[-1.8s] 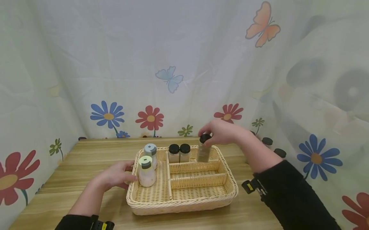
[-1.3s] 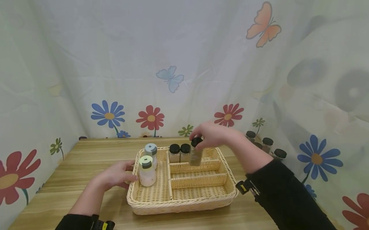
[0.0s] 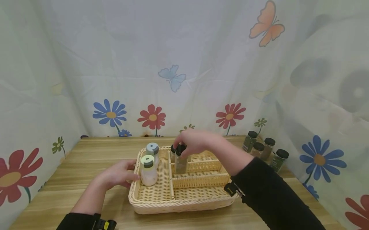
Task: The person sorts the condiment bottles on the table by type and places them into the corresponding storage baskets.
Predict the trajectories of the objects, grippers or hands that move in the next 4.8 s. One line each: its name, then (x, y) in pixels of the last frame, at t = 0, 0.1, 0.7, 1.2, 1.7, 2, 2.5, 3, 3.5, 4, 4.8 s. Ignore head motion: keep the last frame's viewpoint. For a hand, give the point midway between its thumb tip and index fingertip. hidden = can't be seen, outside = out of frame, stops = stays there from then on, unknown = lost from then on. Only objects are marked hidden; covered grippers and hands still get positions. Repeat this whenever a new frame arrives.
black-lidded jar of brown spice: (181, 160) (180, 160) (178, 163) (177, 166) stops
right hand: (181, 152) (181, 153) (178, 156) (178, 161) (178, 163) (177, 163) (180, 153) (210, 128) (244, 128) (250, 138) (254, 143)

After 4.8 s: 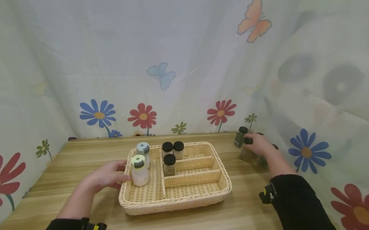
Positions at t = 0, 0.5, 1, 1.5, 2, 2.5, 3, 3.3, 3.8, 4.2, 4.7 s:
black-lidded jar of brown spice: (247, 150) (247, 149) (247, 150) (247, 150) (247, 148) (245, 145) (245, 140) (244, 139) (243, 137) (240, 137) (233, 138)
right hand: (245, 139) (245, 140) (245, 140) (246, 140) (246, 138) (244, 135) (242, 131) (242, 129) (241, 127) (237, 128) (230, 128)

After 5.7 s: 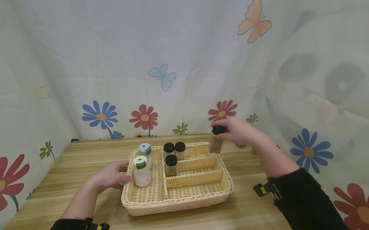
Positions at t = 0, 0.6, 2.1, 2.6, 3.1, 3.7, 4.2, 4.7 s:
black-lidded jar of brown spice: (217, 139) (205, 144) (187, 152) (185, 154) (184, 156) (184, 162) stops
right hand: (216, 132) (206, 136) (187, 145) (185, 147) (185, 150) (183, 156) (183, 160) (183, 159)

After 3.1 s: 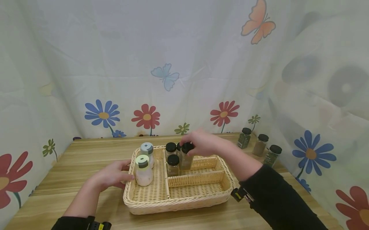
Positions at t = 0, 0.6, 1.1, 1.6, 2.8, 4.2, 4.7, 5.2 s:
black-lidded jar of brown spice: (186, 157) (186, 162) stops
right hand: (187, 150) (186, 156) (185, 160) (185, 159) (186, 143) (231, 123) (246, 129) (257, 137)

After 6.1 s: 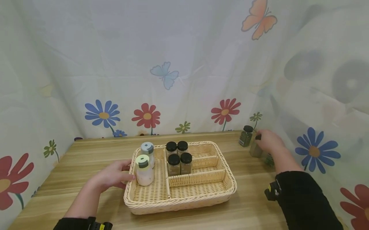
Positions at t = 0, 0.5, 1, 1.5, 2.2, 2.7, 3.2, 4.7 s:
black-lidded jar of brown spice: (257, 146) (256, 148) (255, 147) (254, 148) (253, 143) (249, 139) (243, 136) (226, 135)
right hand: (257, 137) (255, 136) (256, 136) (255, 137) (254, 133) (248, 129) (242, 125) (227, 125)

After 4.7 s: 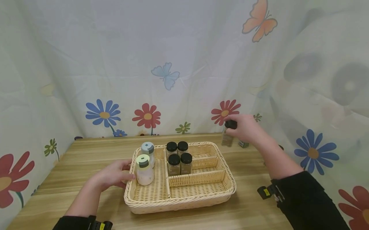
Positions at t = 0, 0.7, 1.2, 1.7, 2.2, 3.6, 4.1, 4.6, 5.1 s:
black-lidded jar of brown spice: (229, 134) (219, 138) (211, 142) (207, 146) (203, 149) (199, 157) (198, 160) stops
right hand: (227, 126) (218, 130) (211, 134) (207, 138) (204, 141) (200, 150) (198, 153) (198, 157) (197, 157)

